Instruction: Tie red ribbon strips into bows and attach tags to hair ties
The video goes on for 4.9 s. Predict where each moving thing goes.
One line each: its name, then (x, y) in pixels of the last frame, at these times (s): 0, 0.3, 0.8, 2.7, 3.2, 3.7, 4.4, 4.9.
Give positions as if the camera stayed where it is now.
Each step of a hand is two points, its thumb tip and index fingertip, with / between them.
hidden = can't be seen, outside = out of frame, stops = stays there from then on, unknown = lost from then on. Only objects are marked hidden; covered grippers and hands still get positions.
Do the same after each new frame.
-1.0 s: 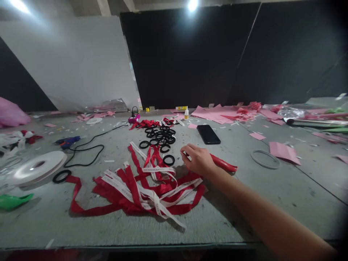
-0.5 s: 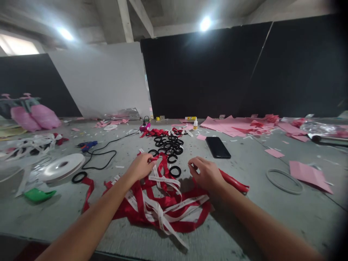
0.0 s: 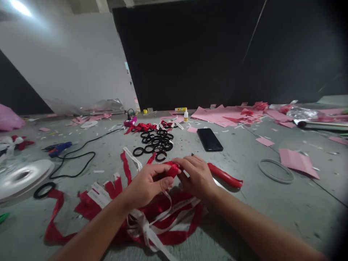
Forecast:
red ribbon strip: (173, 170) (181, 165) (194, 164) (179, 177) (170, 181) (167, 161) (169, 169) (169, 171)
left hand: (176, 179)/(177, 181) (178, 185)/(180, 184) (173, 190)/(177, 191) unknown
right hand: (177, 169)/(173, 161) (190, 155)/(188, 154) (217, 136)/(215, 133) (202, 147)/(207, 153) (158, 198)/(160, 196) (172, 166)/(170, 172) (171, 169)/(170, 179) (169, 172)/(169, 179)

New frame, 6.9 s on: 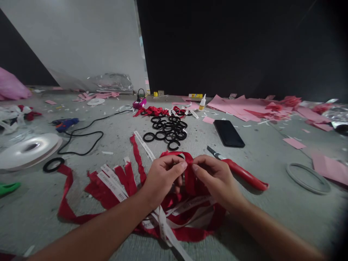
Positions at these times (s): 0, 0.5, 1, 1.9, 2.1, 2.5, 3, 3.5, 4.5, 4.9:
red ribbon strip: (189, 163) (189, 164) (190, 165) (190, 162) (194, 162) (189, 164) (204, 66) (188, 92) (164, 89) (157, 93)
left hand: (186, 162)/(186, 167) (186, 165)/(185, 169) (186, 165)/(186, 169) (189, 162)/(186, 168) (185, 163)/(183, 158) (182, 168)/(189, 148) (188, 74)/(186, 101) (174, 92)/(172, 109) (167, 75)/(175, 84) (161, 70)/(164, 82)
right hand: (192, 166)/(190, 168) (193, 166)/(191, 171) (193, 166)/(193, 170) (192, 165)/(192, 171) (198, 164)/(199, 170) (201, 172)/(199, 171) (244, 48)/(221, 52) (218, 78)/(208, 77) (164, 84)/(166, 96) (161, 88)/(166, 99)

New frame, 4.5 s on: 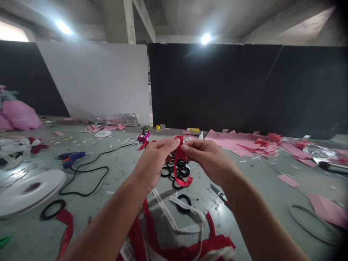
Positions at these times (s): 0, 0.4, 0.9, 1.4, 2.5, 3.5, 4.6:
red ribbon strip: (179, 147) (175, 151) (172, 152) (185, 154) (196, 153) (176, 140) (185, 138)
left hand: (182, 139)/(187, 143) (179, 138)/(180, 143) (177, 137)/(175, 142) (191, 151)/(189, 157) (203, 179)/(202, 169) (179, 141)/(179, 129) (184, 146)/(181, 136)
right hand: (181, 146)/(180, 152) (179, 149)/(181, 155) (178, 151)/(180, 157) (191, 147)/(181, 141) (203, 142)/(190, 131) (182, 145)/(177, 142) (186, 140)/(182, 146)

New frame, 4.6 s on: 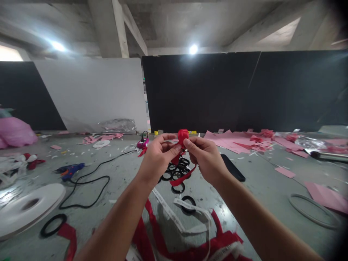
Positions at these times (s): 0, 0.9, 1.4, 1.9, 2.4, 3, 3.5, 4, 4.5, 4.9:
red ribbon strip: (183, 138) (169, 140) (202, 174) (186, 154) (182, 147) (175, 142) (183, 146) stops
left hand: (184, 145)/(179, 137) (169, 138)/(170, 140) (208, 180)/(207, 183) (192, 158)/(186, 158) (187, 147)/(184, 144) (175, 141)/(175, 139) (184, 148)/(184, 143) (180, 149)/(182, 145) (182, 148)/(185, 148) (179, 150)/(182, 149)
right hand: (185, 139)/(181, 146) (179, 150)/(185, 160) (196, 131)/(183, 139) (183, 153)/(181, 156) (183, 146)/(178, 150) (182, 150)/(181, 144) (185, 145)/(185, 148) (179, 153)/(184, 155) (184, 146)/(182, 150) (182, 148)/(179, 153)

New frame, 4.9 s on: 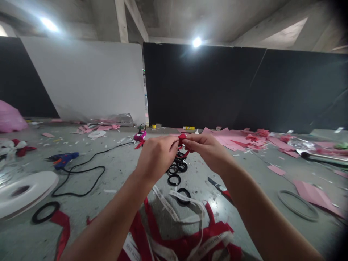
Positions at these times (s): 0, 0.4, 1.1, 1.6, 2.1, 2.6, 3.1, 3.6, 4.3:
left hand: (178, 142)/(181, 142) (174, 135)/(175, 137) (168, 130)/(168, 132) (185, 134)/(186, 135) (172, 130)/(174, 131) (174, 129)/(177, 130) (180, 132)/(175, 129) (172, 128)/(174, 132) (185, 135)/(185, 139)
right hand: (182, 140)/(178, 146) (186, 134)/(181, 142) (184, 132)/(183, 139) (188, 131)/(185, 135) (187, 133)/(186, 139) (178, 139)/(179, 134) (180, 139)/(180, 132) (185, 135)/(180, 138) (191, 129)/(188, 136)

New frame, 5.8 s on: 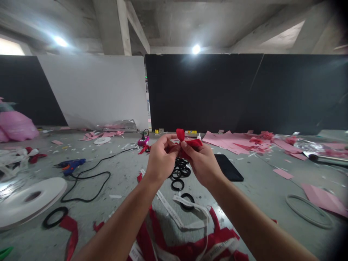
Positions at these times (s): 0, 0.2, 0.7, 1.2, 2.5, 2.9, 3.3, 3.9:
red ribbon strip: (184, 141) (185, 140) (178, 145) (177, 147) (171, 136) (181, 141) (179, 145) (178, 145)
left hand: (180, 147)/(180, 138) (180, 146)/(180, 137) (178, 138)/(179, 145) unknown
right hand: (182, 142)/(179, 143) (184, 140)/(180, 143) (182, 141)/(182, 153) (183, 143)/(180, 152) (177, 151)/(191, 152) (184, 141)/(181, 144) (183, 143)/(180, 143) (181, 144)/(176, 147)

